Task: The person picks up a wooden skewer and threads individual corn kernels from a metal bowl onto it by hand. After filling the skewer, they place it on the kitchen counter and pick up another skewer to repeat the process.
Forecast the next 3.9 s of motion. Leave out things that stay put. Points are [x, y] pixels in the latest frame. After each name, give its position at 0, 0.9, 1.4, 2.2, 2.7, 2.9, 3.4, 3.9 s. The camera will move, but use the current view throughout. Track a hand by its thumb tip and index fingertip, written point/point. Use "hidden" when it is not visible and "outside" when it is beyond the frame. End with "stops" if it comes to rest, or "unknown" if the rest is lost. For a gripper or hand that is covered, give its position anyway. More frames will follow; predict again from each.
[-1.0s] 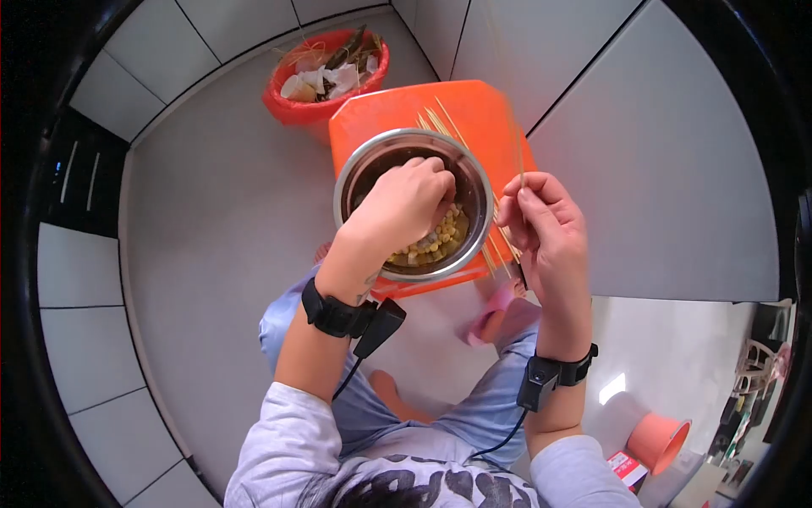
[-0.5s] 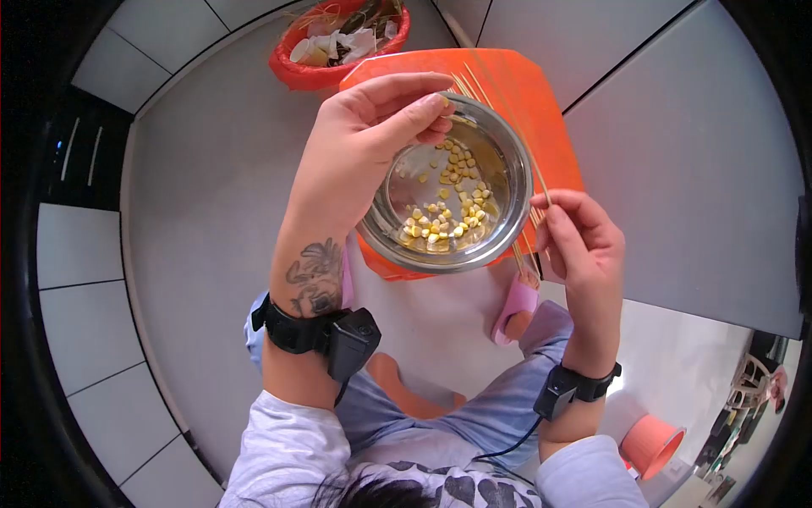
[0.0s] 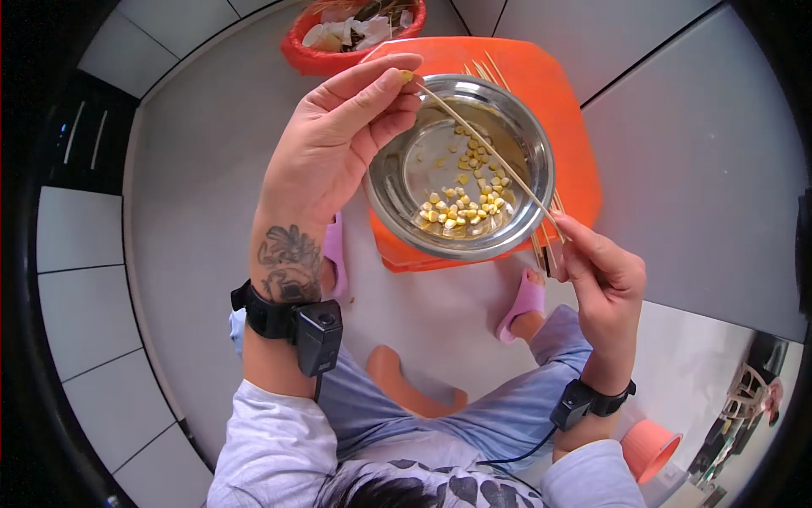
wooden skewer: [492, 152] [490, 151] [490, 168] [516, 120] [526, 122] [532, 123] [533, 141] [505, 148]
yellow corn kernel: [406, 76] [410, 84] [418, 115] [538, 165] [549, 170] [554, 170] [553, 181] [532, 187]
left hand: [374, 75]/[404, 54] [381, 83]/[408, 65] [403, 114]/[425, 104] [483, 167]/[486, 144] [453, 197]/[455, 183] [431, 182]/[441, 167] [434, 111]/[436, 93] [417, 77]/[423, 56]
right hand: [565, 252]/[557, 216] [563, 250]/[555, 215] [564, 255]/[556, 221] [565, 220]/[559, 196] [577, 228]/[569, 204] [580, 226]/[572, 203] [583, 232]/[575, 210] [564, 238]/[556, 212]

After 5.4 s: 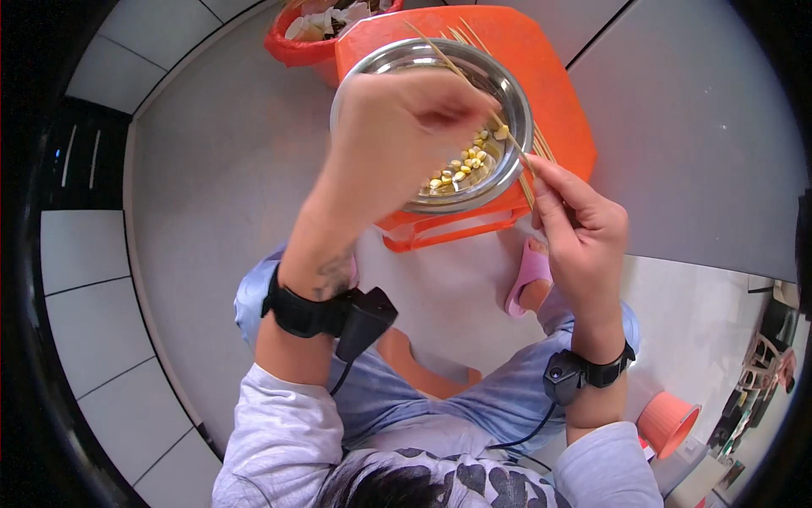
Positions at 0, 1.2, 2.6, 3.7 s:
wooden skewer: [482, 102] [501, 73] [454, 91] [429, 84]
yellow corn kernel: [502, 132] [528, 122] [507, 127] [478, 121]
yellow corn kernel: [494, 119] [525, 114] [501, 122] [474, 115]
pale yellow corn kernel: hidden hidden [349, 44] [328, 37]
left hand: [465, 113]/[472, 93] [429, 169]/[431, 157] [327, 45]/[356, 32] [298, 48]/[320, 30]
right hand: [537, 189]/[527, 164] [557, 171]/[548, 145] [543, 160]/[528, 127] [519, 158]/[502, 127]

